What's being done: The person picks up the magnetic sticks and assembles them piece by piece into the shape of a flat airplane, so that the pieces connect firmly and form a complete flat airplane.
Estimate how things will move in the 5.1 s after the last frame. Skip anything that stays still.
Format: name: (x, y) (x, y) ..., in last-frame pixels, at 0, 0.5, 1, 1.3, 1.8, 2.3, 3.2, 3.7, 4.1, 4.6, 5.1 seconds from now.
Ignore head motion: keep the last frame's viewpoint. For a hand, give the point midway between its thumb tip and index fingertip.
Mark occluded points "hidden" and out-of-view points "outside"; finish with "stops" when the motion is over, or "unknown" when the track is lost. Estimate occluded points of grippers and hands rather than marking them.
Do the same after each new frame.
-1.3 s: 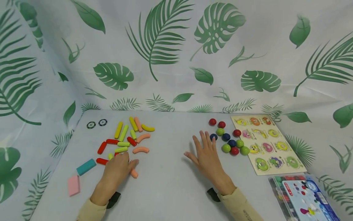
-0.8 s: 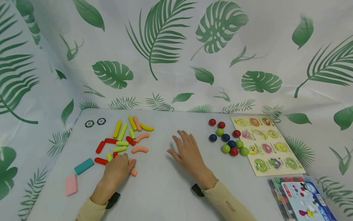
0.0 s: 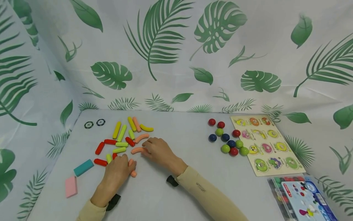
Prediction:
pink curved magnetic stick: (132, 171) (135, 170) (139, 170) stops
pink curved magnetic stick: (138, 149) (142, 150) (146, 153) (145, 153) (143, 153) (142, 154) (143, 153) hidden hidden hidden hidden
short lime magnetic stick: (119, 150) (119, 150) (119, 150) (119, 150) (119, 150) (120, 150) (121, 150) (152, 147) (159, 152) (156, 152) (156, 151)
left hand: (137, 164) (139, 164) (144, 163) (145, 163) (146, 158) (137, 151) (128, 151) (158, 149) (165, 153) (163, 153) (160, 152)
right hand: (149, 150) (152, 150) (156, 153) (155, 153) (154, 152) (154, 153) (186, 145) (190, 145) stops

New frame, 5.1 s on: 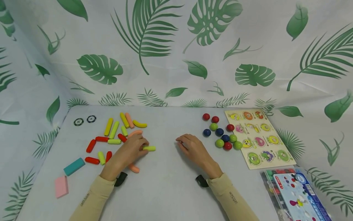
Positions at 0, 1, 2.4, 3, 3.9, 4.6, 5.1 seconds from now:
short lime magnetic stick: (149, 148) (148, 149) (167, 141) (156, 145) (149, 144) stops
left hand: (154, 149) (145, 149) (145, 150) (145, 148) (146, 146) (108, 146) (110, 153)
right hand: (183, 142) (156, 149) (173, 142) (163, 147) (156, 146) (168, 143) (169, 143)

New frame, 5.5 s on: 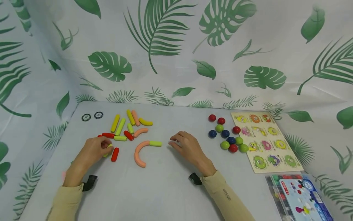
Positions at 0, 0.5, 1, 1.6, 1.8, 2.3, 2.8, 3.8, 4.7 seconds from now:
pink curved magnetic stick: (138, 161) (138, 161) (138, 161) (138, 161) (138, 161) (143, 157) stops
short lime magnetic stick: (156, 144) (156, 144) (156, 144) (155, 144) (155, 143) (156, 137) stops
short lime magnetic stick: (108, 151) (151, 147) (167, 157) (165, 158) (165, 158) (163, 157) (159, 158) (163, 154) (160, 159)
left hand: (119, 147) (160, 148) (176, 159) (148, 162) (149, 164) (154, 160) stops
right hand: (176, 142) (179, 140) (181, 140) (177, 151) (174, 159) (172, 158) (168, 159) (169, 156) (164, 160)

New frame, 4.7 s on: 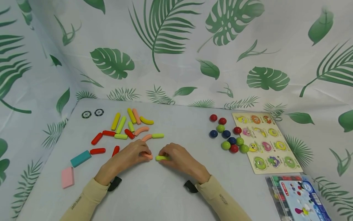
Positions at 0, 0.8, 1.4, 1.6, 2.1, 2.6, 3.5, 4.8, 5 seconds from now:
dark blue magnetic ball: (213, 134) (213, 134) (213, 134) (213, 134) (213, 134) (213, 134) (174, 138) (170, 139) (170, 139)
left hand: (156, 159) (156, 160) (157, 159) (157, 157) (158, 141) (163, 139) (162, 138) (161, 154) (160, 159)
right hand: (166, 159) (162, 160) (170, 153) (186, 141) (215, 130) (217, 134) (178, 139) (220, 139) (229, 143)

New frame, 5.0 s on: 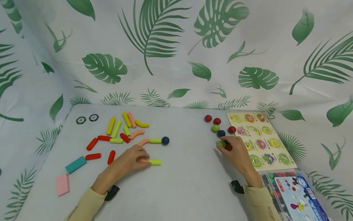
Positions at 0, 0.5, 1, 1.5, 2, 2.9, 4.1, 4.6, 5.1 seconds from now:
short lime magnetic stick: (116, 141) (116, 141) (116, 141) (116, 141) (116, 141) hidden (115, 138) (137, 134) (162, 128)
green magnetic ball: (221, 145) (220, 146) (191, 153) (170, 161) (164, 162) stops
left hand: (156, 161) (156, 164) (157, 163) (157, 163) (156, 163) (135, 146) (124, 139) (146, 135) (170, 130)
right hand: (224, 142) (224, 145) (196, 153) (175, 161) (170, 163) (170, 163) (175, 158) (176, 157) (180, 152)

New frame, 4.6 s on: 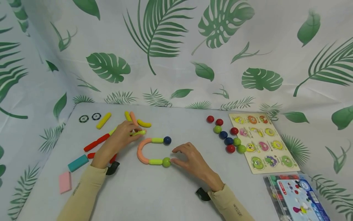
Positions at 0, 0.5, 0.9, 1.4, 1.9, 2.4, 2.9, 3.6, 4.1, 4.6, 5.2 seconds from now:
short lime magnetic stick: (139, 133) (164, 128) (166, 130) (166, 131) (165, 131) (168, 129) (167, 128) (167, 131) stops
left hand: (148, 135) (172, 130) (174, 130) (165, 139) (169, 141) (172, 142) stops
right hand: (178, 157) (181, 152) (183, 148) (185, 136) (171, 129) (174, 130) (174, 130) (174, 133) (198, 124) (236, 134) (236, 148)

